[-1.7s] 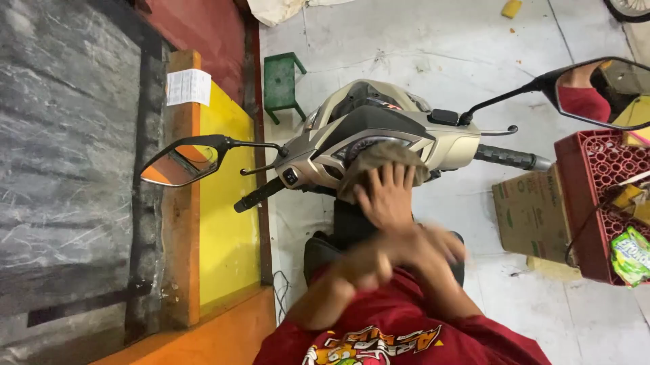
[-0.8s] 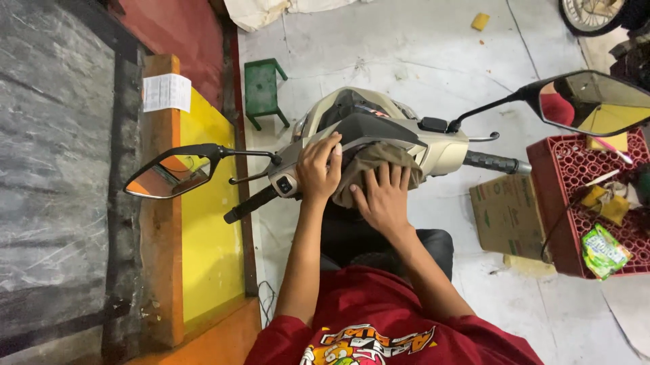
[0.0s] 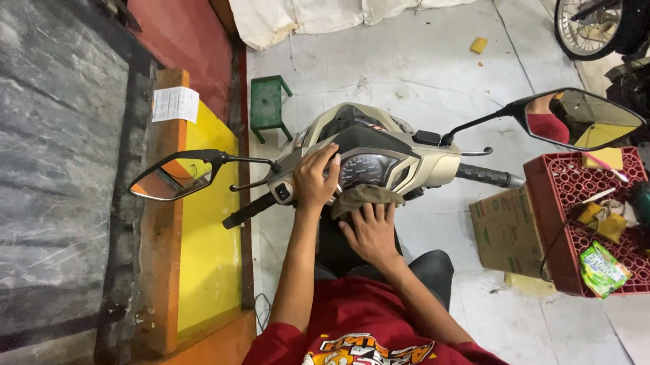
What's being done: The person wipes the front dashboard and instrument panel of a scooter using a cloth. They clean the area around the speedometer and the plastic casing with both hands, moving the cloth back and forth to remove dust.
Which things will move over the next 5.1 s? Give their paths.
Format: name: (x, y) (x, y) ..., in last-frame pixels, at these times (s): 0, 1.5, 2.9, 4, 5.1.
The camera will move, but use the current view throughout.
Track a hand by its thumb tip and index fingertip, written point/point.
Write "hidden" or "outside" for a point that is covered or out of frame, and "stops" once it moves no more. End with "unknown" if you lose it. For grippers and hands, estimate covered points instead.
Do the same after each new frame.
olive-brown cloth: (366, 199) (368, 201) (378, 174) (373, 181) (369, 191)
right hand: (342, 223)/(353, 203) (344, 226)/(356, 207) (352, 195)/(367, 177) (344, 205)/(360, 186) (346, 218)/(359, 194)

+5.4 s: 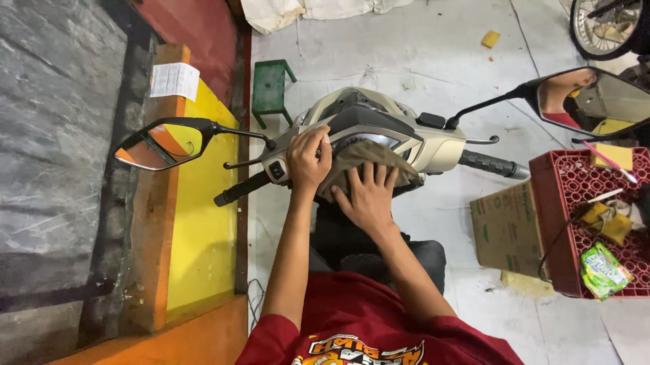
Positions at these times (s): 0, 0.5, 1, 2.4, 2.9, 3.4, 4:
olive-brown cloth: (370, 164) (371, 161) (375, 159) (372, 179) (375, 178) (376, 169) (368, 166)
right hand: (336, 190)/(352, 165) (340, 191)/(356, 167) (348, 184)/(363, 164) (345, 210)/(361, 177) (345, 211)/(362, 178) (342, 200)/(363, 172) (339, 195)/(357, 167)

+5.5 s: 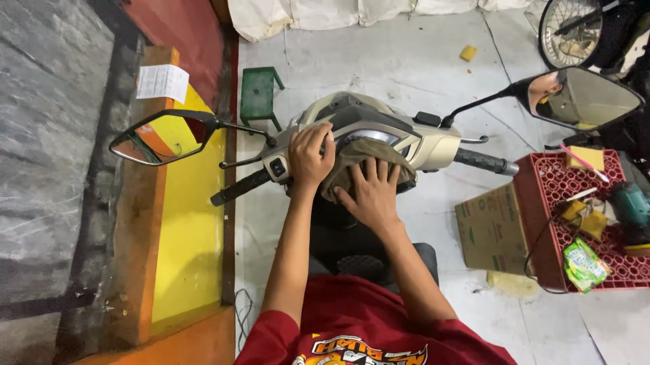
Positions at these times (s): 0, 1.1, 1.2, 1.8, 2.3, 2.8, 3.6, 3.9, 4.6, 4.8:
olive-brown cloth: (368, 163) (362, 170) (363, 178) (360, 179) (362, 169) (362, 164) (362, 172) (360, 169) (357, 174) (360, 159)
right hand: (336, 193)/(354, 163) (334, 201)/(347, 176) (338, 209)/(349, 184) (336, 210)/(341, 184) (335, 201)/(339, 178) (335, 194)/(337, 173) (337, 201)/(340, 179) (336, 202)/(339, 181) (330, 203)/(345, 173) (324, 192)/(344, 164)

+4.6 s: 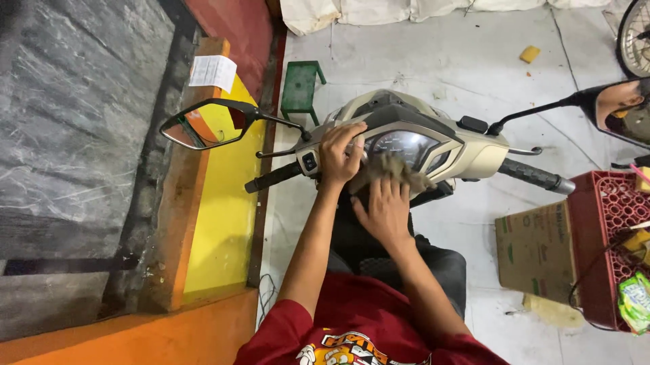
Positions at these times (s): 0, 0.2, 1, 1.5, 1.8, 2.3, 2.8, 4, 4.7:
olive-brown cloth: (387, 174) (391, 159) (410, 176) (410, 170) (401, 173) (403, 174) (399, 178) (407, 159) (395, 183)
right hand: (355, 200)/(374, 172) (351, 189)/(374, 163) (370, 199)/(395, 173) (377, 193)/(399, 169) (365, 197)/(387, 175) (369, 195)/(388, 175) (370, 205)/(386, 182) (371, 180)/(396, 158) (364, 211)/(383, 185)

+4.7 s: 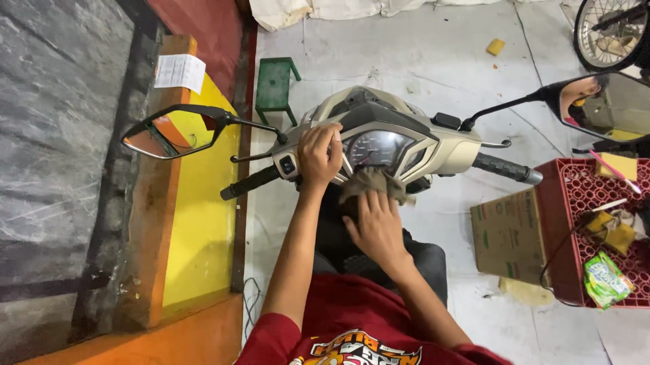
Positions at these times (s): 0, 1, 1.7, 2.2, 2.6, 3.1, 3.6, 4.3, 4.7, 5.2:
olive-brown cloth: (375, 187) (376, 183) (383, 164) (376, 184) (379, 185) (380, 179) (383, 174) (381, 180) (376, 189) (377, 186)
left hand: (335, 132)/(339, 130) (336, 131)/(339, 128) (335, 130)/(339, 126) (335, 130)/(339, 127) (335, 130)/(340, 126) (353, 131)/(343, 122) (356, 128)/(344, 116) (361, 130)/(346, 115) stops
right hand: (347, 217)/(364, 189) (344, 211)/(362, 186) (350, 197)/(366, 168) (348, 214)/(366, 187) (350, 215)/(366, 187) (348, 207)/(365, 181) (348, 200)/(366, 178) (351, 203)/(369, 184) (346, 212)/(365, 187) (347, 210)/(366, 187)

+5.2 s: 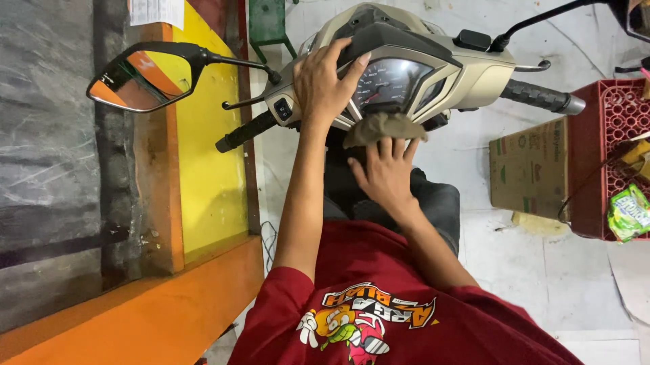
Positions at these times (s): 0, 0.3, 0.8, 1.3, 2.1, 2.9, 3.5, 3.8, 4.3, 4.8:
olive-brown cloth: (385, 129) (392, 98) (392, 103) (393, 98) (384, 135) (391, 84) (392, 99) (390, 118) (383, 127) (381, 127)
left hand: (368, 58)/(347, 41) (365, 58)/(345, 40) (365, 56)/(344, 41) (362, 57)/(344, 41) (355, 58)/(339, 44) (346, 61)/(339, 43) (344, 60)/(340, 43) (348, 57)/(343, 41) (341, 66)/(337, 50) (343, 66)/(337, 50)
right hand: (352, 159)/(372, 130) (355, 129)/(380, 101) (353, 133)/(377, 106) (355, 128)/(380, 100) (352, 164)/(371, 139) (355, 122)/(384, 95) (355, 134)/(380, 107) (355, 155)/(375, 128) (352, 161)/(368, 139) (354, 161)/(371, 133)

